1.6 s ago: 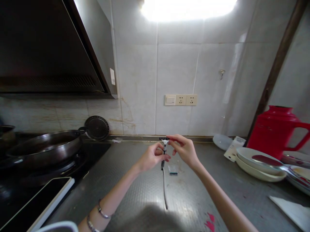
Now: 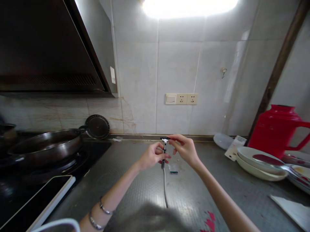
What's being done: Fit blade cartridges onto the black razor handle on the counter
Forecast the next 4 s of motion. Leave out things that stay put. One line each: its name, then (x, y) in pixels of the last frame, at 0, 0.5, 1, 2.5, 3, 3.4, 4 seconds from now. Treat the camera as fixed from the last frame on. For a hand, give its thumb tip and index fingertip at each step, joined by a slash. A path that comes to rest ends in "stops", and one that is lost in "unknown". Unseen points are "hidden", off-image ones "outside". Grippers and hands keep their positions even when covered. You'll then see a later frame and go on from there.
black razor handle: (164, 153) (165, 155) (165, 155) (159, 152) (157, 171) (156, 173) (156, 175)
teal blade cartridge: (165, 138) (165, 139) (165, 139) (150, 161) (151, 160) (150, 160) (149, 156)
left hand: (171, 155)/(164, 152) (171, 156)/(164, 152) (171, 155)/(165, 152) (162, 146)/(158, 150) (151, 161)/(150, 150) (151, 164)/(151, 153) (150, 159)/(151, 151)
right hand: (169, 140)/(167, 138) (170, 141)/(167, 139) (170, 142)/(167, 139) (159, 156)/(162, 162) (158, 175)/(159, 176) (156, 177)/(157, 177) (160, 166)/(163, 170)

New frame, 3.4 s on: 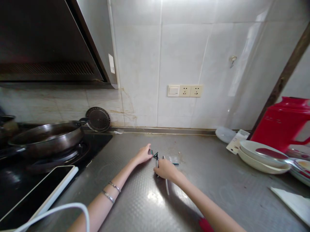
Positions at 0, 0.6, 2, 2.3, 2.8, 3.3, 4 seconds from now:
teal blade cartridge: (151, 152) (150, 148) (167, 140) (165, 139) (165, 143) (167, 147) (174, 160)
left hand: (152, 156)/(152, 146) (151, 152)/(152, 143) (166, 143)/(166, 146) (162, 141)/(164, 143) (162, 142)/(163, 145) (161, 142)/(163, 144) (158, 143)/(160, 146)
right hand: (157, 168)/(158, 168) (161, 158)/(164, 162) (169, 139)/(168, 139) (167, 142)/(166, 143) (169, 145)/(167, 145) (172, 148)/(170, 148) (179, 160)/(177, 161)

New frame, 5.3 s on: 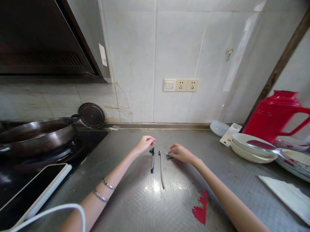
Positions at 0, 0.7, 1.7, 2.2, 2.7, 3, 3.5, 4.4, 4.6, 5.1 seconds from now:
black razor handle: (153, 160) (153, 160) (154, 160) (153, 162) (161, 156) (184, 153) (210, 162) (216, 166) stops
white toothbrush: (161, 169) (161, 169) (161, 169) (161, 169) (161, 169) (161, 165) (161, 164) (189, 161) (203, 157) (220, 166)
left hand: (154, 139)/(156, 142) (154, 139)/(156, 142) (155, 159)/(150, 164) (154, 167)/(151, 170) (164, 164)/(159, 167) (170, 171)/(163, 173) (162, 170)/(160, 170) (193, 168)/(188, 167) (195, 167)/(187, 164) (168, 160)/(167, 147)
right hand: (171, 155)/(168, 155) (170, 155)/(169, 156) (174, 146)/(173, 148) (169, 154)/(170, 159) (160, 155)/(163, 164) (184, 154)/(186, 163) (209, 161)/(211, 166) (188, 156)/(190, 163) (203, 153)/(204, 160) (215, 162)/(215, 160)

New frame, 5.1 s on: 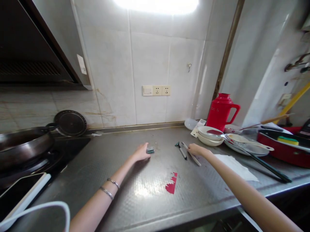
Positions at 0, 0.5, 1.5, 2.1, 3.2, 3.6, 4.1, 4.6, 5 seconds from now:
teal blade cartridge: (151, 151) (151, 150) (184, 147) (193, 150) stops
clear plastic cartridge case: (150, 150) (151, 150) (184, 147) (193, 150) stops
left hand: (150, 155)/(149, 145) (149, 154)/(149, 145) (159, 161)/(158, 151) (137, 153)/(138, 150) (115, 157)/(113, 153) stops
right hand: (187, 151)/(187, 150) (185, 146)/(188, 149) (187, 153)/(182, 146) (198, 153)/(191, 148) (163, 150)/(161, 148) (163, 150)/(162, 147) (164, 150)/(161, 147) (185, 151)/(185, 149) (185, 157)/(185, 158)

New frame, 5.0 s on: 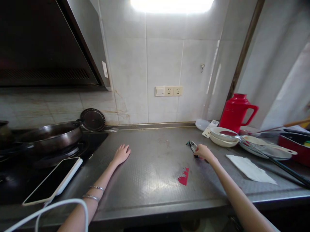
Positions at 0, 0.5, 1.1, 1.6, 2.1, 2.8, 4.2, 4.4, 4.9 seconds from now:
black razor handle: (193, 149) (185, 141) (159, 140) (147, 143) (149, 147) (150, 147) (150, 141) stops
white toothbrush: (196, 146) (196, 146) (196, 146) (196, 146) (198, 149) (199, 150) (158, 146) stops
left hand: (129, 150)/(128, 146) (134, 147)/(136, 146) (162, 140)/(160, 146) (149, 145)/(147, 150) (149, 148)/(148, 151) (151, 148)/(149, 151) (143, 146)/(141, 151) (143, 145)/(141, 150) (140, 135)/(140, 139)
right hand: (196, 154)/(196, 155) (186, 145)/(186, 147) (162, 147)/(162, 147) (171, 150)/(174, 154) (197, 151)/(198, 154) (202, 154)/(206, 157) (159, 154)/(161, 154) (165, 150)/(167, 151) (211, 154)/(202, 145)

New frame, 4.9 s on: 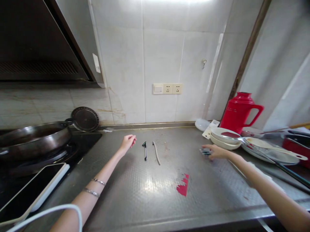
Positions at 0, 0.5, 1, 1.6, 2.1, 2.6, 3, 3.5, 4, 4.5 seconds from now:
teal blade cartridge: (206, 151) (204, 150) (170, 155) (166, 151) (163, 149) stops
clear plastic cartridge case: (205, 151) (204, 149) (170, 155) (166, 150) (163, 148) stops
left hand: (136, 136)/(136, 141) (138, 136)/(137, 140) (166, 166)/(163, 149) (166, 158)/(162, 147) (164, 154)/(159, 148) (164, 154)/(159, 145) (137, 143)/(135, 139) (129, 146)/(126, 143) stops
right hand: (213, 157)/(202, 147) (207, 153)/(203, 145) (175, 162)/(166, 150) (174, 157)/(166, 143) (186, 157)/(177, 143) (181, 157)/(174, 145) (180, 147)/(177, 141) (180, 147)/(179, 145) stops

